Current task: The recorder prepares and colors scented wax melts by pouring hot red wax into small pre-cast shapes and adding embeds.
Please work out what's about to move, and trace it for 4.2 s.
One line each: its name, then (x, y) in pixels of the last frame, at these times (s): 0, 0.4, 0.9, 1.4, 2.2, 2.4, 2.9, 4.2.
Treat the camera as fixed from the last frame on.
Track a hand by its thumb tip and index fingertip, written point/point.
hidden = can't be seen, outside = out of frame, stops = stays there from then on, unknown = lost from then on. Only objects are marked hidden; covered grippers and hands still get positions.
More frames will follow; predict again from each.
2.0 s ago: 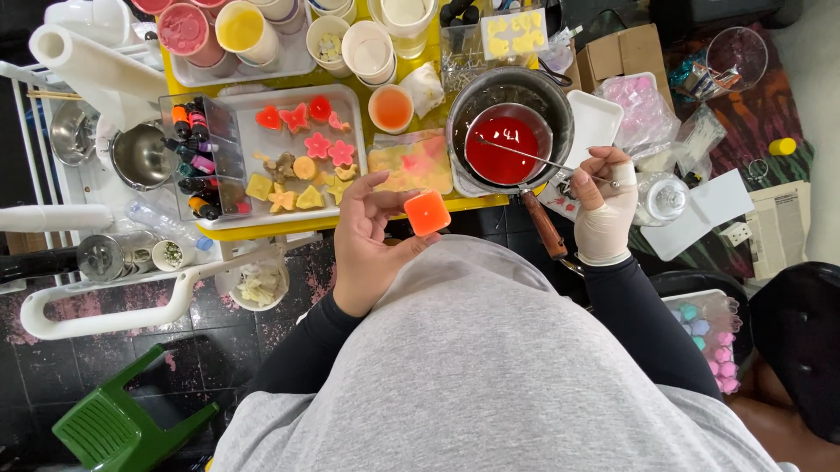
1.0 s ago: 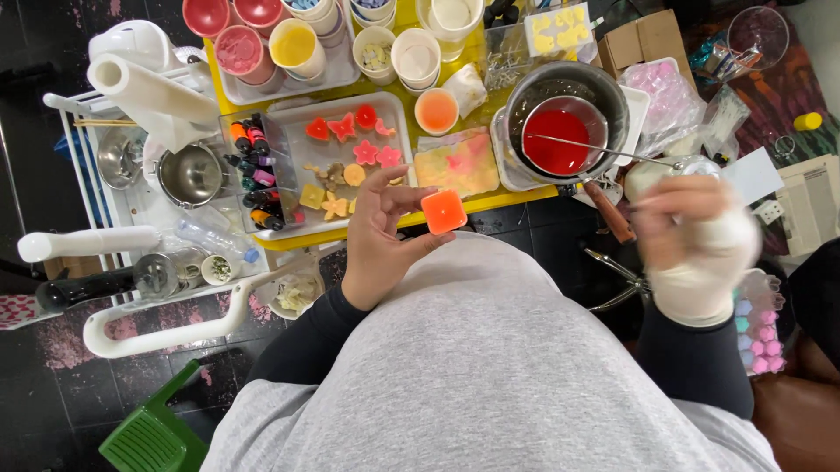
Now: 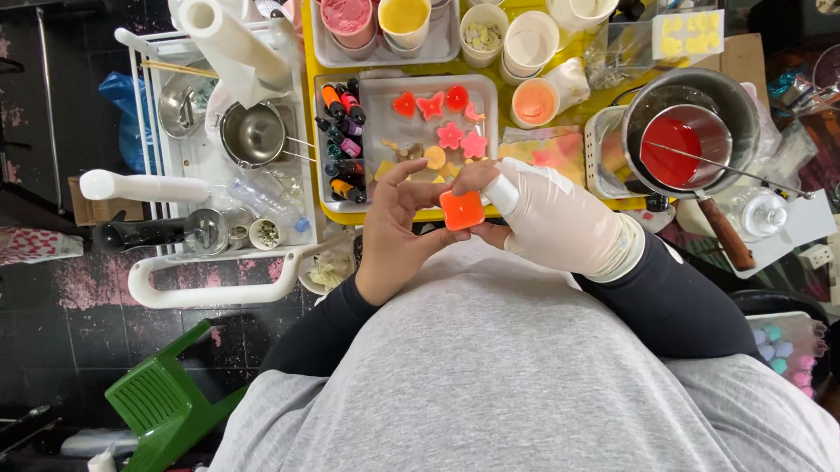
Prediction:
square wax melt with red-orange filling: (462, 208) (445, 196) (423, 127) (396, 117) (383, 118) (380, 118) (379, 115) (382, 123)
square yellow wax shell: (385, 170) (385, 170) (385, 170) (385, 170) (385, 170) (385, 170) (385, 170) (375, 133)
left hand: (465, 237)/(424, 162) (446, 230)/(397, 150) (353, 210)/(300, 168) (334, 218)/(283, 183) (330, 217)/(280, 183) (330, 216)/(279, 181) (331, 215)/(284, 180) (334, 207)/(301, 178)
right hand: (475, 234)/(462, 184) (451, 219)/(435, 170) (418, 147)/(411, 104) (393, 135)/(384, 103) (384, 134)/(369, 104) (382, 133)/(365, 103) (380, 130)/(364, 97) (374, 151)/(387, 115)

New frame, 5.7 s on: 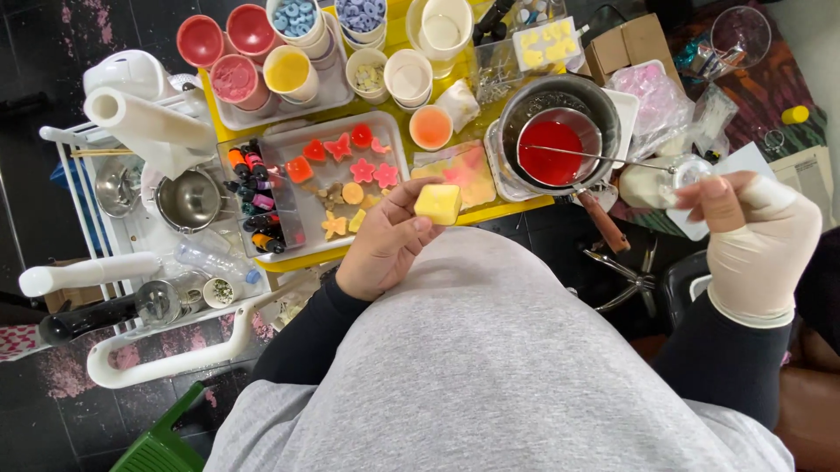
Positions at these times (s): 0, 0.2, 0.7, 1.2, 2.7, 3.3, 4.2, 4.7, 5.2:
thin metal stirring rod: (600, 157) (600, 157) (590, 155) (601, 149) (675, 180) (668, 167) (650, 158) (438, 123) (428, 105)
square yellow wax shell: (437, 203) (454, 201) (474, 214) (468, 210) (462, 210) (468, 204) (429, 197) (350, 220) (331, 230)
left hand: (426, 220)/(435, 181) (446, 230)/(445, 180) (463, 242)/(462, 195) (458, 240)/(454, 194) (450, 238)/(448, 193) (455, 232)/(452, 187) (423, 225)/(416, 178) (360, 243)/(345, 202) (344, 253)/(330, 213)
right hand: (700, 174)/(687, 193) (689, 178)/(704, 189) (656, 155)/(663, 150) (644, 149)/(632, 149) (773, 194)/(728, 204) (785, 169)/(738, 179) (776, 221)/(731, 209) (427, 189)/(411, 181) (408, 162)/(395, 147)

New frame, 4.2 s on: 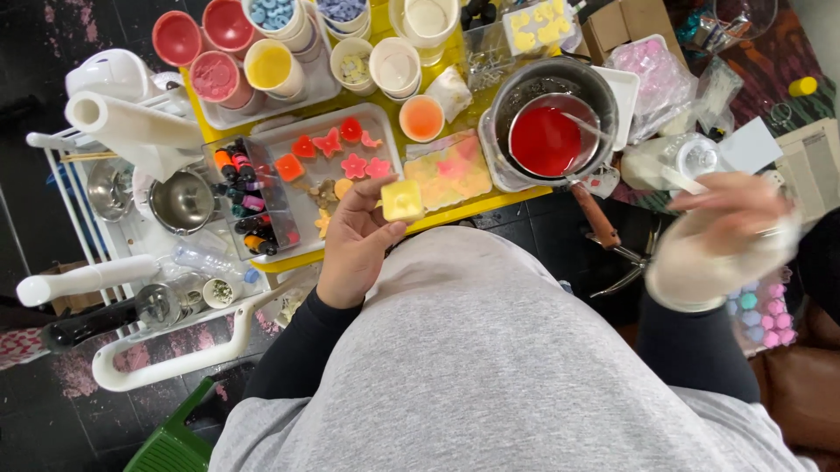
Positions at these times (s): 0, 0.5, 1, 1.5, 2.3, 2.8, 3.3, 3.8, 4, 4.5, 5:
thin metal stirring rod: (630, 152) (417, 121) (410, 102) (404, 118) stops
square yellow wax shell: (402, 201) (335, 224) (322, 234) (350, 223) (430, 209) (424, 206) (430, 197) (430, 191) (427, 187) (440, 186) (468, 190)
small steel pouring pot with wooden handle: (554, 135) (554, 135) (554, 135) (554, 135) (554, 135) (554, 135) (556, 129) (560, 128) (567, 133) (578, 161) (610, 185)
left hand: (403, 227)/(393, 179) (341, 247)/(324, 206) (326, 257)/(310, 217) (353, 246)/(338, 205) (419, 226)/(426, 188) (419, 229)/(419, 186) (430, 226)/(421, 181) (428, 215)/(418, 173) (429, 211)/(418, 170) (439, 210)/(432, 165) (465, 214)/(463, 167)
right hand: (756, 216)/(714, 202) (411, 188)/(394, 181) (393, 161)/(380, 146) (426, 190)/(402, 163) (582, 192)/(588, 188) (569, 201)/(555, 213) (583, 201)/(568, 213) (593, 199)/(576, 216) (609, 204)/(589, 221) (627, 229)/(603, 246) (657, 259)/(634, 275)

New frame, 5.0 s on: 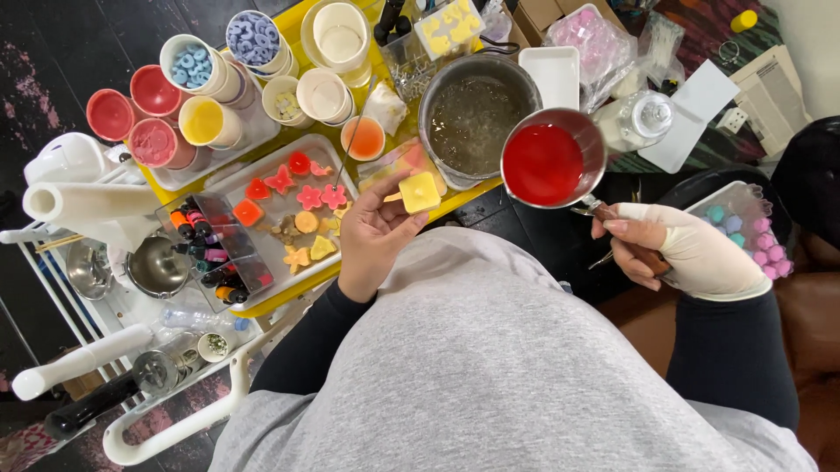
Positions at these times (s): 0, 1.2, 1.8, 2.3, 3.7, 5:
square yellow wax shell: (419, 193) (383, 212) stops
small steel pouring pot with wooden handle: (553, 159) (417, 132) (406, 138) (406, 141) (403, 138) (399, 135)
left hand: (421, 217)/(409, 172) (389, 237)/(359, 207) (387, 236)/(357, 208) (389, 235)/(363, 204) stops
right hand: (613, 220)/(597, 240) (497, 196)/(491, 213) (485, 203)/(481, 217) (487, 210)/(482, 219) (490, 213)/(479, 215) (484, 210)/(474, 213)

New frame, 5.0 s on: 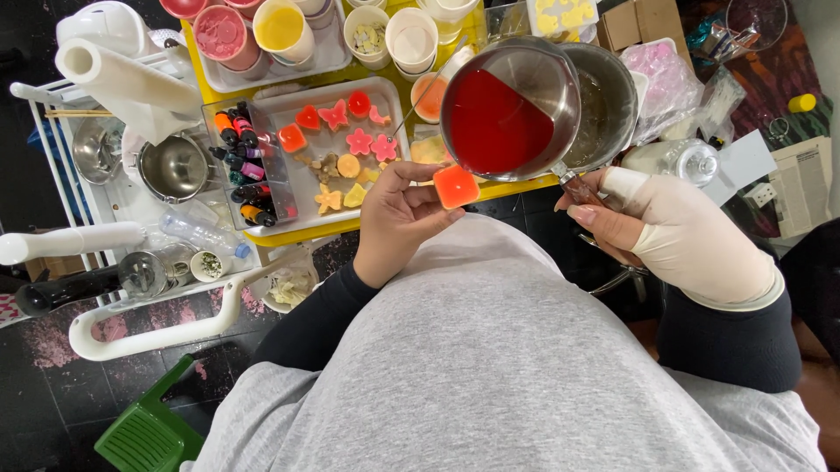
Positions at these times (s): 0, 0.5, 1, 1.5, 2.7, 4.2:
small steel pouring pot with wooden handle: (511, 109) (520, 106) (610, 92) (601, 116) (590, 120) (577, 123)
right hand: (578, 211)/(557, 210) (588, 196)/(568, 208) (651, 184)/(624, 200) (635, 191)/(612, 198) (621, 186)/(600, 196) (611, 185)/(598, 210)

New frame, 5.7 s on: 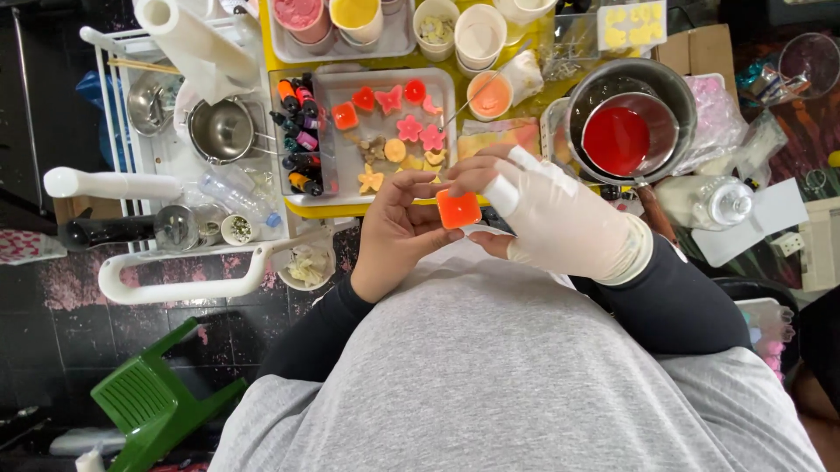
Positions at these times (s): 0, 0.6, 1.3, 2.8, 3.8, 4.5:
square yellow wax shell: (458, 208) (433, 192) (429, 158) (436, 151) (445, 149) (428, 142)
tan star-shaped wax shell: (373, 149) (373, 149) (373, 149) (373, 149) hidden (362, 178)
left hand: (454, 233)/(435, 177) (432, 221)/(405, 153) (390, 198)/(362, 169) (386, 187)/(365, 137) (380, 138)/(379, 129) (366, 197)/(361, 166)
right hand: (475, 244)/(456, 187) (443, 217)/(413, 169) (434, 180)/(420, 133) (443, 172)/(426, 128) (453, 174)/(436, 130) (433, 167)/(421, 121)

